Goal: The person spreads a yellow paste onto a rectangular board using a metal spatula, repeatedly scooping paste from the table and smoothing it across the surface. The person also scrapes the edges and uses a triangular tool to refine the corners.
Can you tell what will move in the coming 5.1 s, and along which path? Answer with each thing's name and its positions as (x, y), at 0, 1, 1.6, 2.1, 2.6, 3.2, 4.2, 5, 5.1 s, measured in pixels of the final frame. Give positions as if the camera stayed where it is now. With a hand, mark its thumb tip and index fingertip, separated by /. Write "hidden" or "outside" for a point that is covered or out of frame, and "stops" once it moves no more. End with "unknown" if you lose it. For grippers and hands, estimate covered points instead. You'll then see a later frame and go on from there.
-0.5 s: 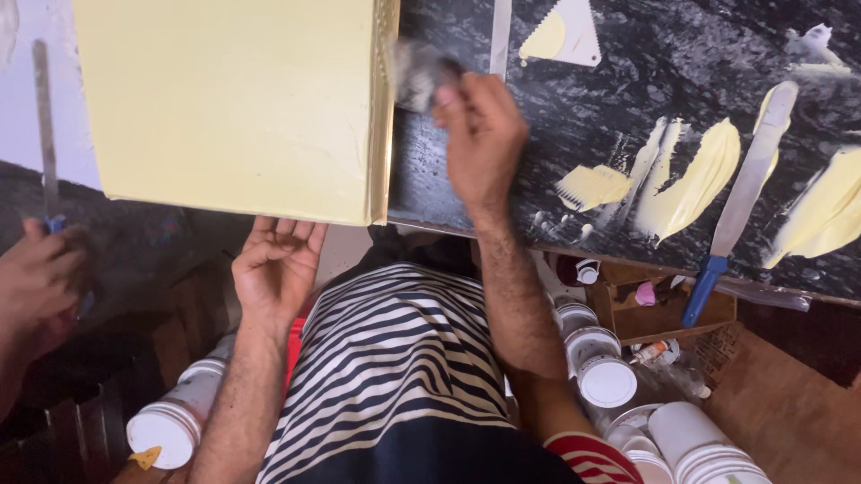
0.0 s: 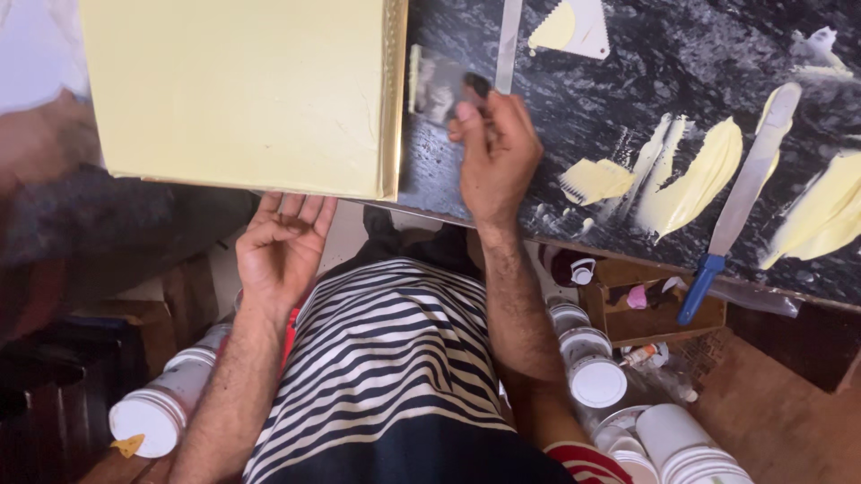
square yellow frosted cake on gold board: (245, 89) (252, 103) (237, 77) (255, 71) (255, 78) (236, 83) (256, 118) (286, 98) (289, 91)
metal scraper with black grip: (441, 86) (611, 118) (502, 59) outside (444, 18) (441, 46) (425, 155) (574, 126) (567, 139)
left hand: (297, 231)/(291, 175) (268, 232)/(274, 178) (173, 230)/(268, 175) (185, 203)/(280, 164) (190, 200)/(280, 164) (189, 201)/(278, 163) (217, 204)/(290, 169) (172, 222)/(258, 172) (158, 226)/(240, 171)
right hand: (457, 114)/(456, 98) (611, 142)/(617, 129) (524, 69)/(520, 56) outside (465, 27)/(465, 15) (449, 75)/(449, 60) (442, 161)/(445, 162) (578, 139)/(568, 121) (571, 160)/(559, 144)

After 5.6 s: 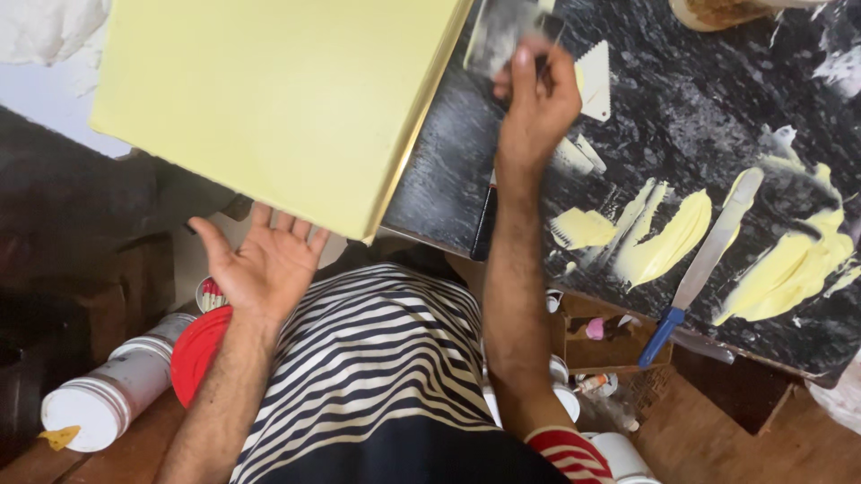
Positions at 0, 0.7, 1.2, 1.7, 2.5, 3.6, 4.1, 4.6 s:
square yellow frosted cake on gold board: (272, 100) (277, 88) (269, 98) (266, 101) (279, 114) (280, 69) (292, 74) (281, 75)
metal scraper with black grip: (506, 36) (498, 36) (490, 63) (467, 96) (432, 180) (513, 63) (515, 19) (482, 45)
left hand: (185, 219)/(277, 175) (198, 206)/(289, 172) (202, 203)/(292, 173) (208, 204)/(294, 176) (219, 203)/(303, 178) (176, 206)/(267, 159) (186, 189)/(268, 145) (188, 185)/(266, 142)
right hand: (522, 54)/(522, 41) (503, 68)/(501, 59) (486, 98)/(484, 96) (460, 136)/(460, 128) (446, 191)/(452, 187) (528, 88)/(534, 67) (526, 44)/(541, 17) (501, 70)/(500, 58)

